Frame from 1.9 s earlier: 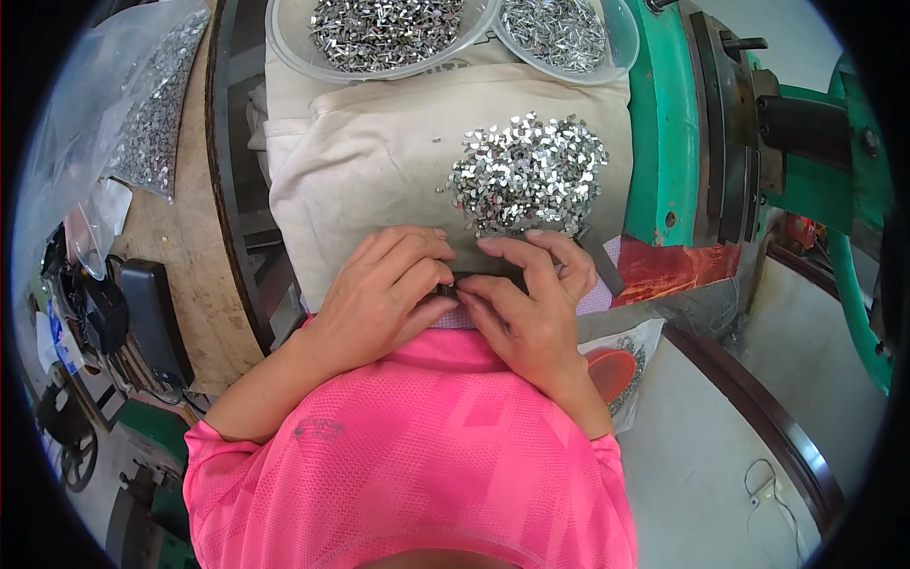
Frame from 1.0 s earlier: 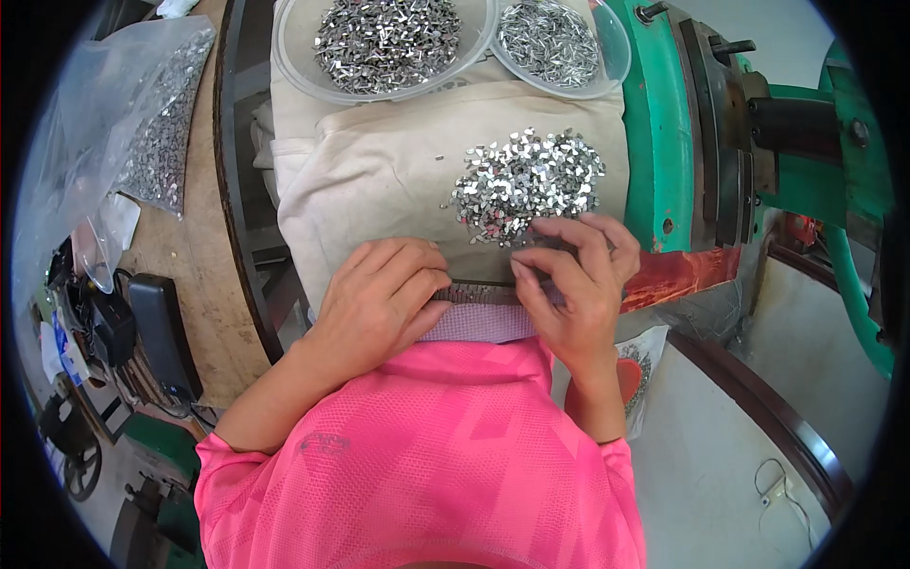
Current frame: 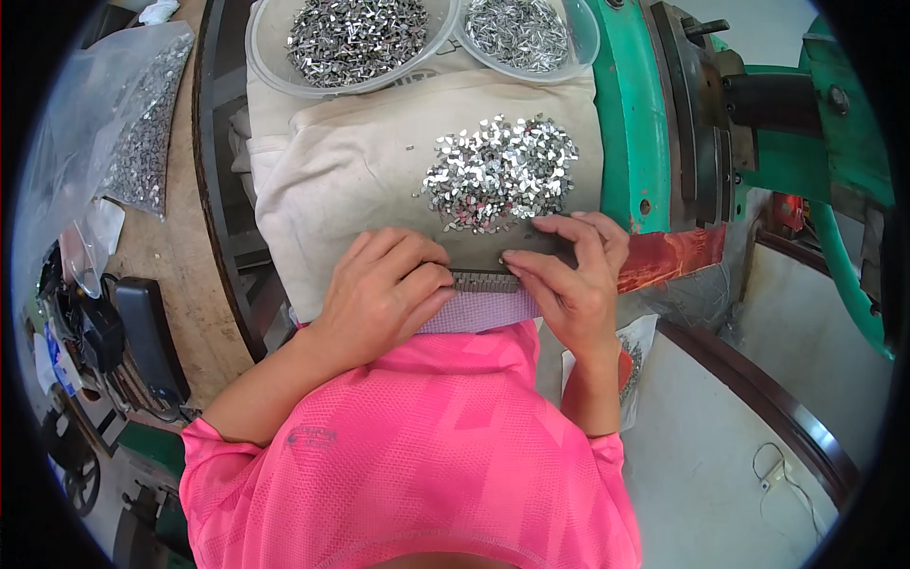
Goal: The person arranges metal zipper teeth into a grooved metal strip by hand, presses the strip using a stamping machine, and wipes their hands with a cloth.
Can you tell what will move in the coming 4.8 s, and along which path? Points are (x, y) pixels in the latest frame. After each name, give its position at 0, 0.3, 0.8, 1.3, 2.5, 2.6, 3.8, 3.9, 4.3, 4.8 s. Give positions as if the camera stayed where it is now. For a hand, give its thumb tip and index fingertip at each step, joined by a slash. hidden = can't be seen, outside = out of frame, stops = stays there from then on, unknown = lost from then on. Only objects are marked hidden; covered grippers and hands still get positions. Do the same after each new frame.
left hand: (444, 295)/(438, 281) (443, 301)/(436, 279) (450, 295)/(451, 271) (455, 298)/(450, 282) (433, 301)/(433, 285) (436, 299)/(433, 286) (434, 297)/(432, 284) (434, 295)/(432, 283) (428, 297)/(429, 278) (426, 275)/(421, 264)
right hand: (519, 274)/(515, 260) (514, 270)/(515, 258) (494, 296)/(496, 283) (489, 240)/(491, 233) (483, 256)/(489, 249) (495, 263)/(497, 251) (499, 269)/(506, 255) (497, 251)/(503, 238) (490, 253)/(491, 243) (475, 249)/(476, 241)

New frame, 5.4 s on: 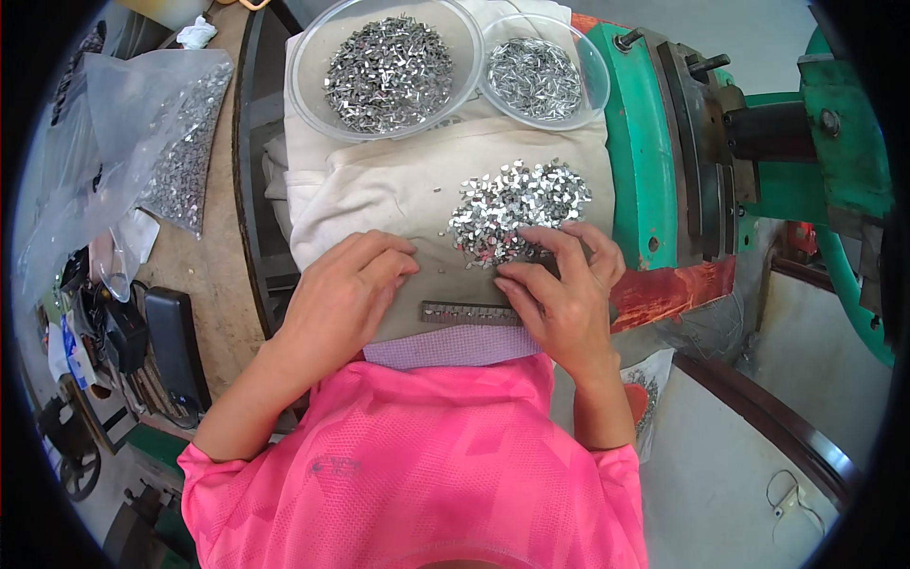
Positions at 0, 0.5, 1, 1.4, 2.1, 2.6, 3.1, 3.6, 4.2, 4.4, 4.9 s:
grooved metal strip: (472, 313) (472, 313) (479, 313) (484, 313) (479, 314) (479, 315) (489, 317) (481, 316) (449, 314) stops
left hand: (393, 286)/(406, 269) (430, 282)/(430, 273) (433, 306)/(430, 296) (450, 321)/(450, 309) (452, 331)/(457, 306) (455, 336)/(461, 309) (468, 331)/(471, 314) (452, 330)/(452, 312) (328, 288)/(320, 274) (80, 304)/(65, 300) (101, 300)/(93, 291)
right hand: (508, 287)/(513, 277) (526, 309)/(536, 304) (527, 296)/(531, 285) (510, 282)/(515, 274) (536, 291)/(543, 282) (522, 282)/(524, 274) (522, 314)/(530, 309) (512, 329)/(520, 320) (542, 292)/(542, 288) (541, 282)/(541, 277) (530, 287)/(530, 285)

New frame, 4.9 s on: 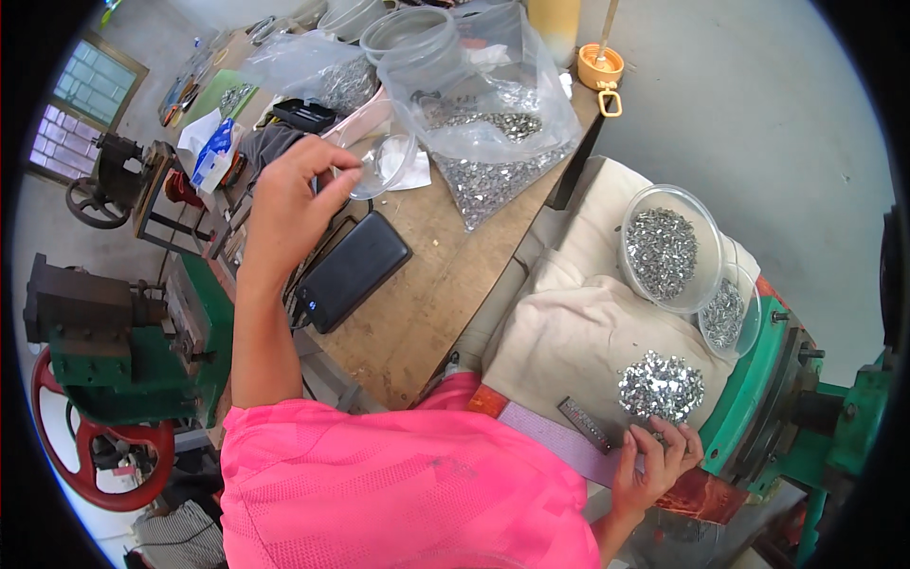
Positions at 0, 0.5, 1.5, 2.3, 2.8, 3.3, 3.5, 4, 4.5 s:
white tissue cloth: (407, 168) (411, 183) (419, 215) (540, 363) (562, 357) (568, 371) (571, 378) (579, 397) (607, 352)
left hand: (349, 174)/(348, 160) (422, 191)/(422, 181) (414, 196)/(421, 187) (532, 326)/(539, 313) (536, 304)/(555, 294) (605, 552)/(663, 524) outside (540, 410)/(564, 343) (561, 337)/(580, 302)
right hand: (630, 438)/(633, 436) (624, 441)/(633, 437) (622, 437)/(630, 432) (550, 386)/(567, 338) (602, 372)/(606, 355) outside outside (611, 420)/(617, 385) (655, 372)/(667, 355)

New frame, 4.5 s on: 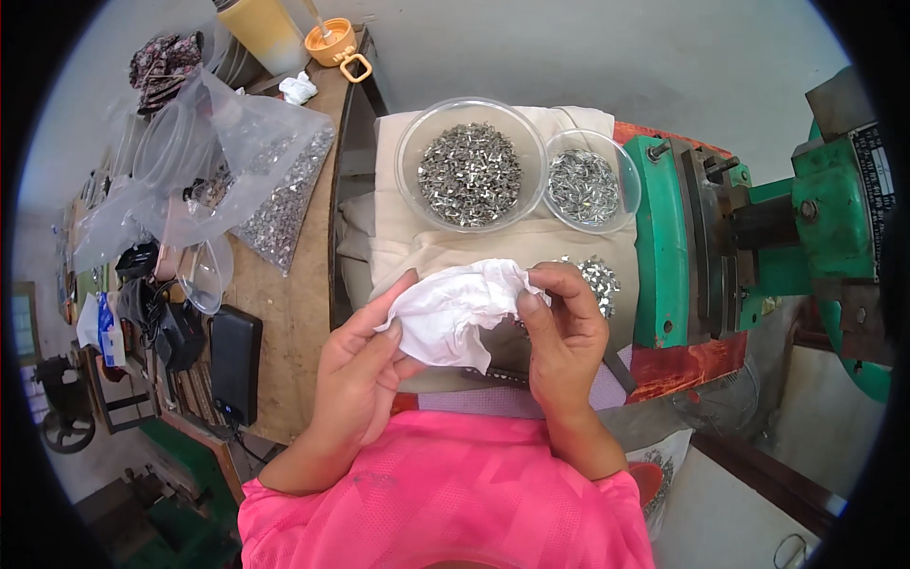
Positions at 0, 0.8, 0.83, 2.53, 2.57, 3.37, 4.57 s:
white tissue cloth: (455, 310) (433, 325) (436, 325) (476, 556) (462, 544) (374, 164) (274, 87)
left hand: (396, 325)/(408, 276) (420, 316)/(424, 285) (421, 317)/(427, 288) (379, 518)/(379, 529) (395, 495)/(400, 504) (409, 364)/(381, 314) (384, 338)/(376, 307)
right hand: (518, 301)/(520, 277) (427, 367)/(468, 296) (430, 357)/(478, 280) (446, 564)/(448, 546) (443, 535)/(445, 514) (397, 142)/(399, 125) (579, 353)/(581, 336)

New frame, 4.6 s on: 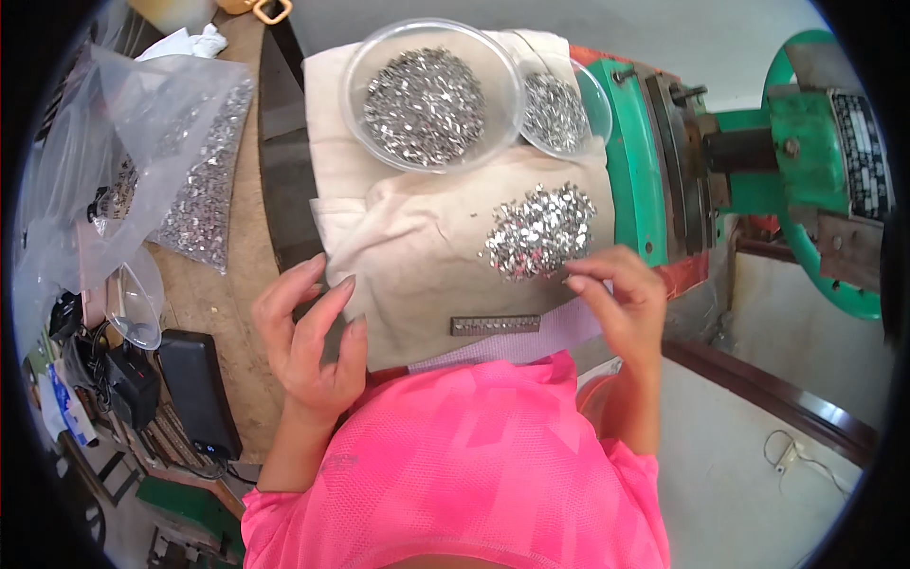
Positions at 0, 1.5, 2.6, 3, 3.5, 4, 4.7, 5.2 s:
grooved metal strip: (495, 324) (505, 307) (501, 311) (506, 308) (517, 307) (519, 308) (529, 306) (515, 308)
left hand: (357, 317)/(341, 283) (454, 334)/(468, 311) (478, 333)/(477, 315) (479, 324)/(482, 312) (486, 326)/(488, 312) (492, 324)/(494, 307) (500, 328)/(507, 308) (481, 331)/(493, 299)
right hand: (571, 285)/(571, 267) (532, 320)/(540, 298) (524, 318)/(527, 303) (530, 322)/(535, 306) (559, 312)/(567, 298) (537, 320)/(536, 306) (553, 323)/(556, 306) (553, 324)/(541, 308)

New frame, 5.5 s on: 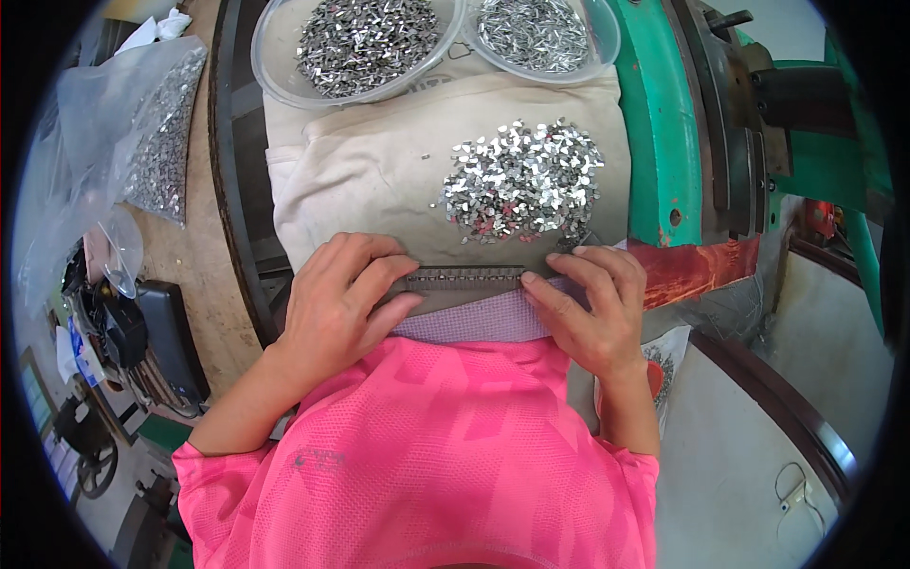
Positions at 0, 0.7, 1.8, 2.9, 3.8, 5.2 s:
pinch of thin metal pins: hidden hidden (480, 34) outside outside outside
left hand: (408, 302)/(406, 268) (413, 310)/(410, 285) (394, 294)/(386, 249) (464, 58)/(466, 19) outside outside
right hand: (540, 298)/(527, 282) (524, 304)/(526, 280) (489, 45)/(483, 20) (512, 10)/(518, 13) outside outside

